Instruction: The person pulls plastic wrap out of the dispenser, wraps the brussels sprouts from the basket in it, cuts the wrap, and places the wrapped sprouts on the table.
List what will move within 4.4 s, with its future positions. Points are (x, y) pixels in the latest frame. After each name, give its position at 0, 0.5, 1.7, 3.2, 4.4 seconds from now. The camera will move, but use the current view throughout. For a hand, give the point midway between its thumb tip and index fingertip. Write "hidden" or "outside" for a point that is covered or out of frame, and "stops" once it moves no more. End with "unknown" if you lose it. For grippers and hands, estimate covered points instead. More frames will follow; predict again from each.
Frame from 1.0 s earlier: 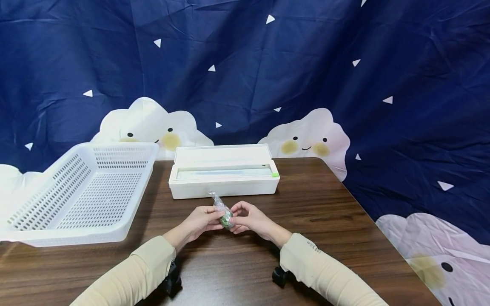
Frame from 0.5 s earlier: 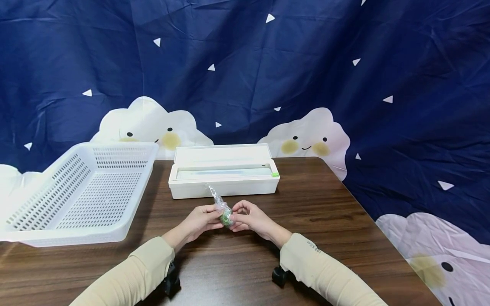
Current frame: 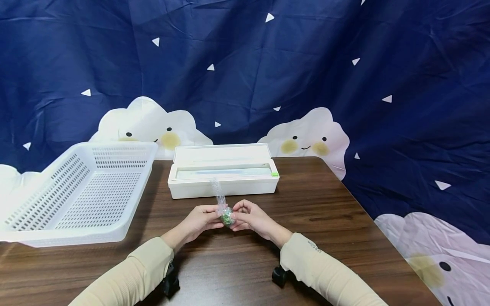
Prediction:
plastic-wrapped brussels sprout: (227, 218) (227, 218) (232, 227) (229, 227) (226, 219)
right hand: (238, 213) (238, 212) (233, 201) (233, 208) (236, 213)

